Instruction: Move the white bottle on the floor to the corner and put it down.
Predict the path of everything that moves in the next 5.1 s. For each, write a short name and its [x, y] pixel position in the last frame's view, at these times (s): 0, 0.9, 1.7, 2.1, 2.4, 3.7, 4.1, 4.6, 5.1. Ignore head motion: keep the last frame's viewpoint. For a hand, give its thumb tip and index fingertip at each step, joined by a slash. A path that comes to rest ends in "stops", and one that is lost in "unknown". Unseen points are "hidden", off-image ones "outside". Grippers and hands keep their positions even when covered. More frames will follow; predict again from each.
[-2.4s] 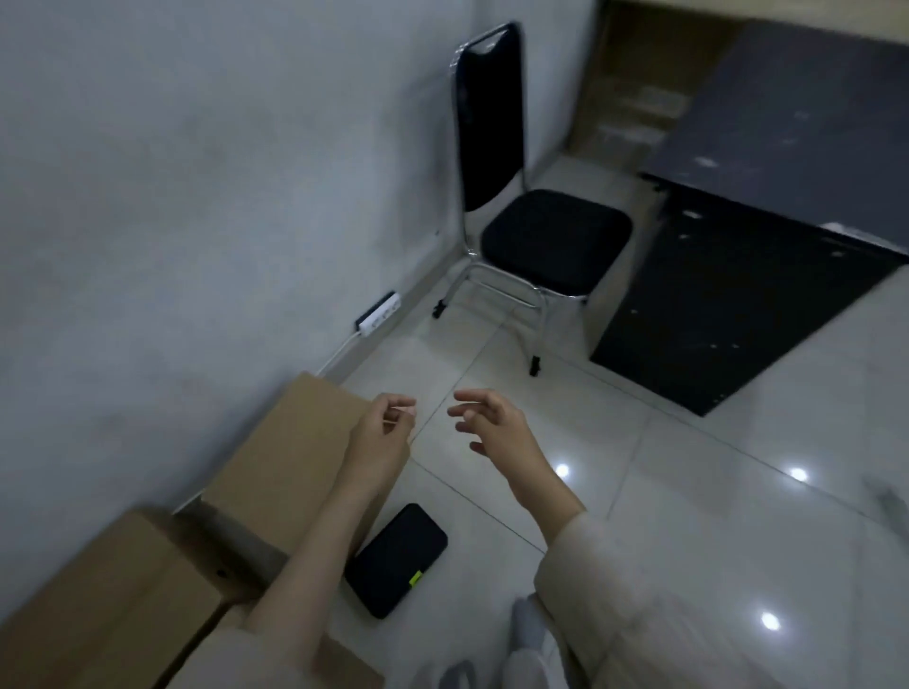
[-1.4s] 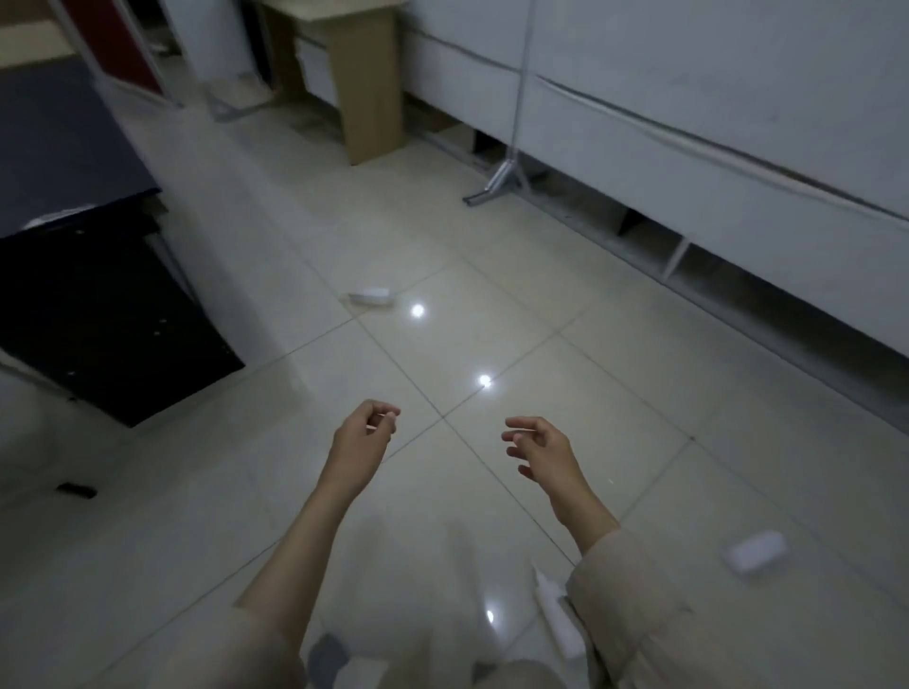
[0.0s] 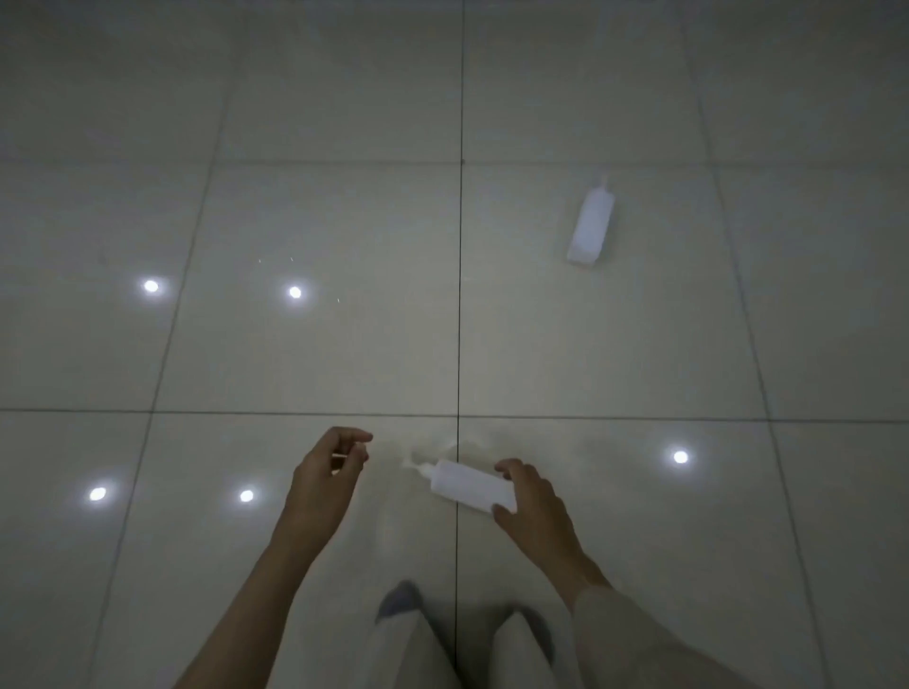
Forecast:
white pump bottle with amber liquid: [472, 486] [325, 522] outside outside outside outside stops
left hand: [359, 447]/[373, 443] [237, 536]/[232, 528] outside outside outside outside [31, 551]/[60, 508] [407, 108]/[418, 105] [466, 188]/[475, 185]
right hand: [494, 502]/[497, 464] [324, 587]/[331, 532] outside outside outside outside [363, 357]/[337, 345] [601, 144]/[594, 138] [574, 217]/[595, 202]

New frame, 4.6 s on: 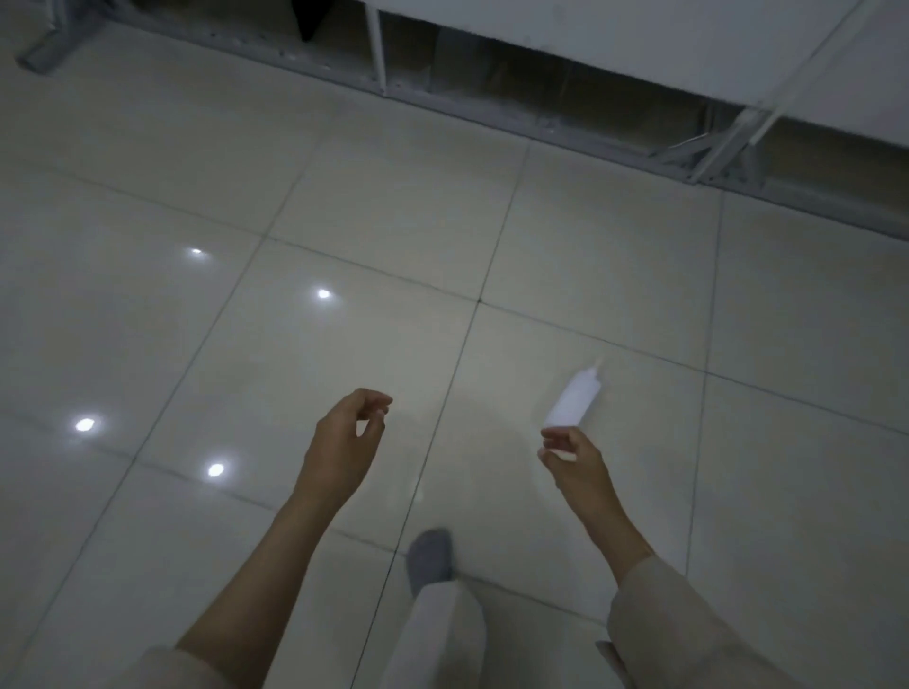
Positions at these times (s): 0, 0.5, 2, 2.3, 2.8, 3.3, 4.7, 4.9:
white pump bottle: [574, 401] [574, 401] outside outside hidden outside outside outside
left hand: [378, 409]/[391, 401] [453, 377]/[462, 374] outside outside unknown
right hand: [542, 452]/[541, 437] [550, 409]/[575, 397] outside outside outside outside outside outside

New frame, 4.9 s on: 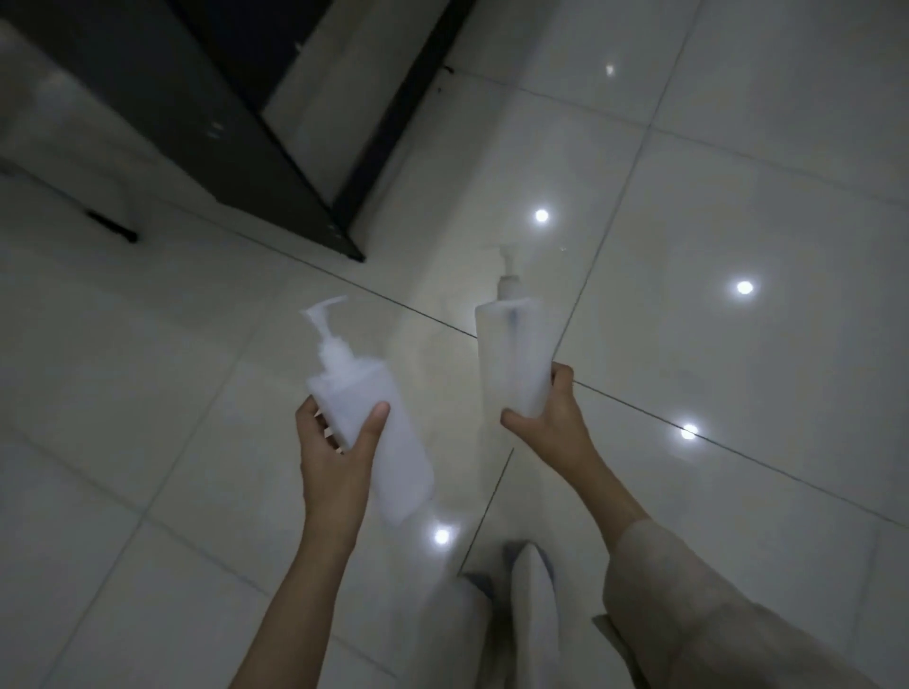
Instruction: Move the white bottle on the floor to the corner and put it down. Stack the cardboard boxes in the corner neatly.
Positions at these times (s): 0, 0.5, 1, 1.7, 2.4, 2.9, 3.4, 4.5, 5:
white pump bottle: [374, 433] hidden hidden hidden outside outside outside stops
white pump bottle with beige pump: [514, 358] outside hidden hidden outside outside outside stops
right hand: [495, 415]/[533, 369] outside unknown

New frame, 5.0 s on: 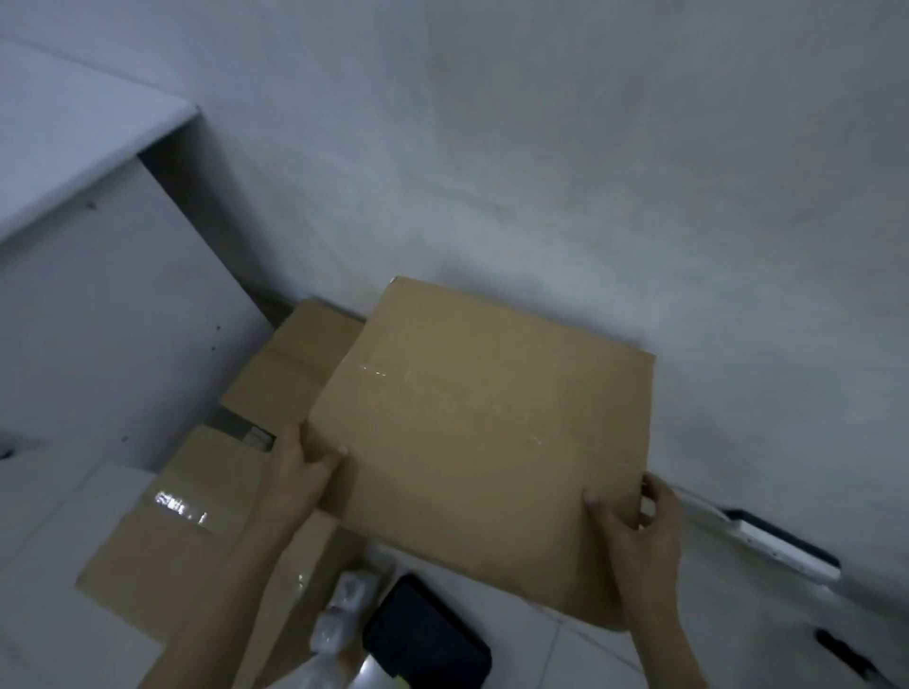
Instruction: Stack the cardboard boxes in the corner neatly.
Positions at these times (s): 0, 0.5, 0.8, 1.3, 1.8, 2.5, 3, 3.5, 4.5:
plain cardboard box: [486, 440] [301, 345] [281, 329] [279, 319] [283, 327] stops
taped cardboard box: [199, 547] [199, 547] [199, 547] [199, 547] [233, 546] [209, 553] [47, 579] outside [171, 198]
left hand: [333, 445]/[304, 419] [178, 369]/[153, 338] [169, 344]/[130, 336] [157, 328]/[114, 317] [140, 485]/[143, 479] [111, 546]/[81, 509] outside outside outside/[7, 100]
right hand: [581, 490]/[628, 467] [371, 403]/[405, 369] [337, 374]/[375, 357] [330, 369]/[363, 365] [301, 553]/[310, 555] [267, 589]/[293, 570] outside/[145, 628] outside/[25, 528] [232, 203]/[319, 179]

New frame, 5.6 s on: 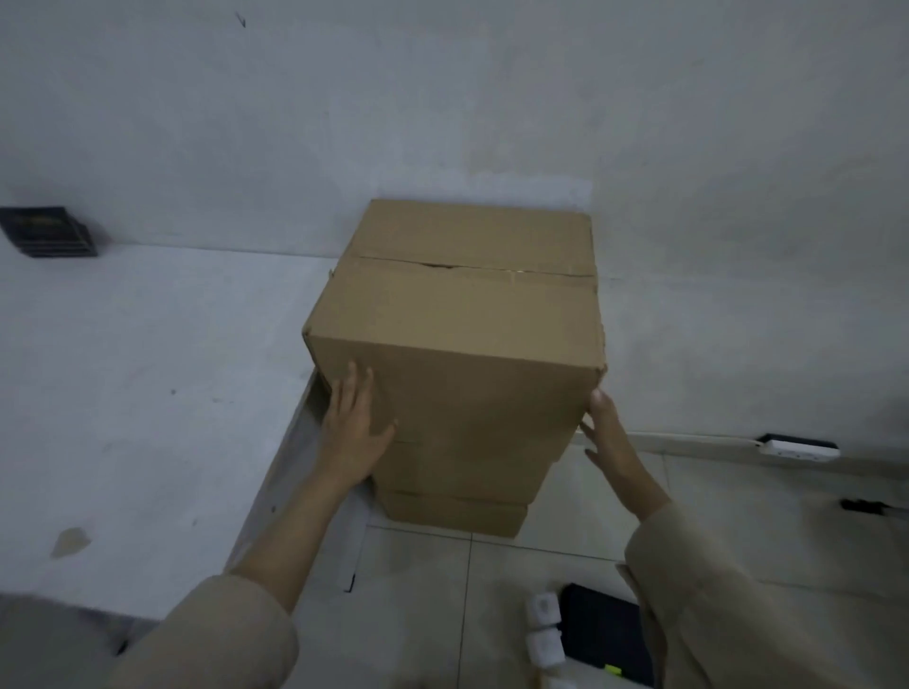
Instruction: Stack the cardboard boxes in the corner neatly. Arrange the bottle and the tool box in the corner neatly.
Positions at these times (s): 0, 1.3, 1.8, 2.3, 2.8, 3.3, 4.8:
white pump bottle with amber liquid: [555, 683] [555, 683] [555, 683] [555, 683] [555, 683] outside [548, 526]
white pump bottle with beige pump: [543, 609] [543, 609] [543, 609] [543, 609] [555, 615] [548, 605] [534, 488]
plain cardboard box: [462, 476] [454, 460] [500, 463] stops
left hand: [397, 420]/[362, 367] [426, 477]/[382, 454] [436, 494]/[403, 487] [502, 563]/[496, 541] [571, 633]/[578, 607] [556, 601]/[562, 586] [543, 527]/[537, 501]
right hand: [589, 395]/[580, 379] [512, 499]/[539, 478] [497, 512]/[533, 506] [548, 553]/[549, 535] outside/[589, 648] outside/[564, 679] [551, 545]/[566, 519]

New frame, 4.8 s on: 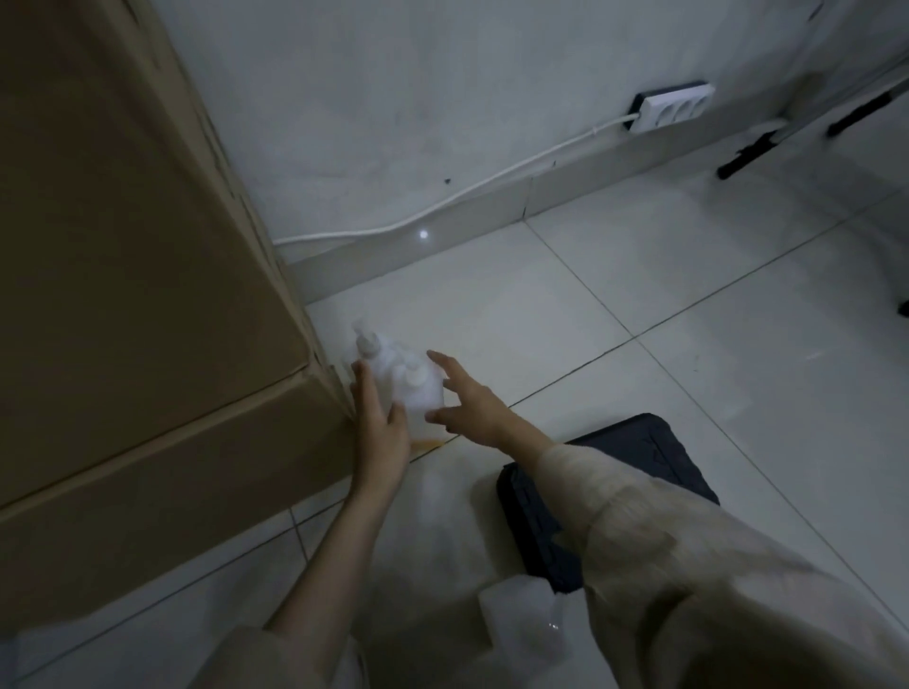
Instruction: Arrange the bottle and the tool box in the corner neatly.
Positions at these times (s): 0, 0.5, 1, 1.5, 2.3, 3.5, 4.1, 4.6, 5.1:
white pump bottle with amber liquid: [418, 398] [417, 391] [417, 391] [417, 391] [363, 378] [339, 325] [321, 294] stops
white pump bottle: [523, 619] [523, 619] [521, 612] [436, 448] [393, 407] [355, 363] [340, 336] [348, 342] [348, 342]
black tool box with green latch: [611, 483] [611, 483] [611, 483] [611, 483] [611, 483] [611, 483] [611, 483] [602, 502] [587, 479]
left hand: [397, 396]/[362, 358] [428, 500]/[425, 450] [482, 568]/[502, 530] [415, 430]/[415, 434] [368, 402]/[377, 405] [359, 373]/[380, 385] [347, 356]/[359, 370] [549, 498]/[501, 465] [515, 448]/[492, 423]
right hand: [431, 419]/[434, 356] [610, 578]/[531, 511] [540, 651]/[512, 562] [443, 475]/[439, 411] [378, 339]/[369, 340] [381, 349]/[372, 368] [439, 365]/[421, 362] [635, 454]/[644, 416] [640, 477]/[671, 486]

